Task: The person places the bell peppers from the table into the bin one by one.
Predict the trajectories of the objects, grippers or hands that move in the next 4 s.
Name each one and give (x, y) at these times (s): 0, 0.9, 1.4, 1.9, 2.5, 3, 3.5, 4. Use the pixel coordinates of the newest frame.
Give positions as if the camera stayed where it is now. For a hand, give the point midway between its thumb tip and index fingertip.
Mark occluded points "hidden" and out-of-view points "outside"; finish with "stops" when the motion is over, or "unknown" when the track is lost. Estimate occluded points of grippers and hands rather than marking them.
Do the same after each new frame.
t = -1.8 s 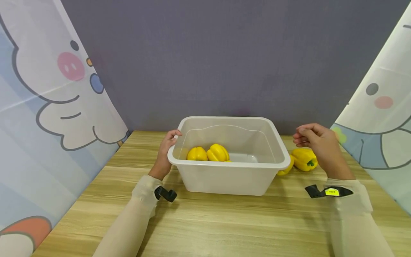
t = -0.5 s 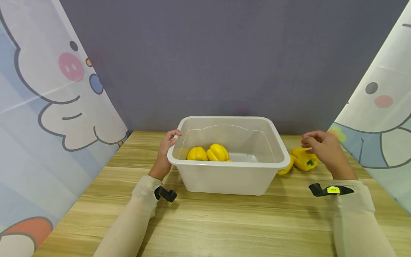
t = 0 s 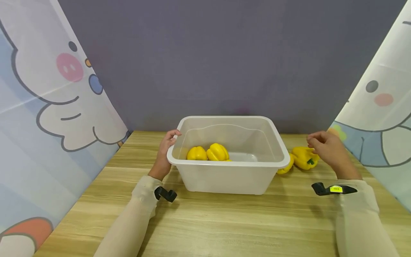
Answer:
right hand: (312, 138) (318, 143) (317, 145) (313, 148) (311, 151) (310, 153) stops

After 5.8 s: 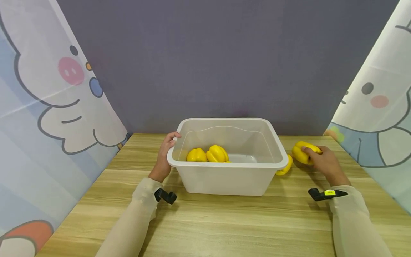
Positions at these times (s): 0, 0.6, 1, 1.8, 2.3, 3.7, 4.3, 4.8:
yellow bell pepper: hidden (305, 150) (304, 147) (300, 143) (299, 140) (298, 136) (298, 133) (298, 129)

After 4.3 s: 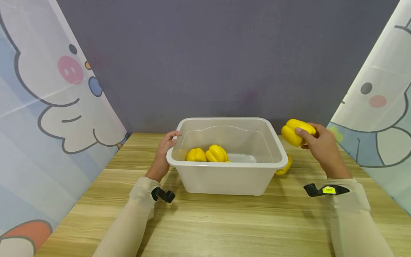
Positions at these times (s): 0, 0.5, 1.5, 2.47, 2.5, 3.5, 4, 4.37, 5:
yellow bell pepper: (297, 133) (297, 129) (290, 128) (283, 129) (283, 129) (277, 130) (273, 132) (270, 132) (262, 131)
right hand: (307, 127) (307, 124) (299, 121) (290, 123) (289, 123) (285, 123) (281, 125) (277, 126) (267, 125)

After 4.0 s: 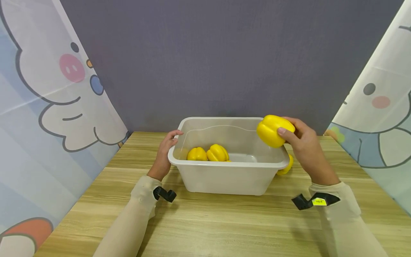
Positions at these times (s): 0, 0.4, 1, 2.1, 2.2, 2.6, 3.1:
yellow bell pepper: (275, 131) (272, 132) (264, 131) (254, 126) (253, 124) (247, 119) (238, 123)
right hand: (282, 125) (279, 126) (269, 125) (255, 118) (254, 116) (249, 113) (238, 117)

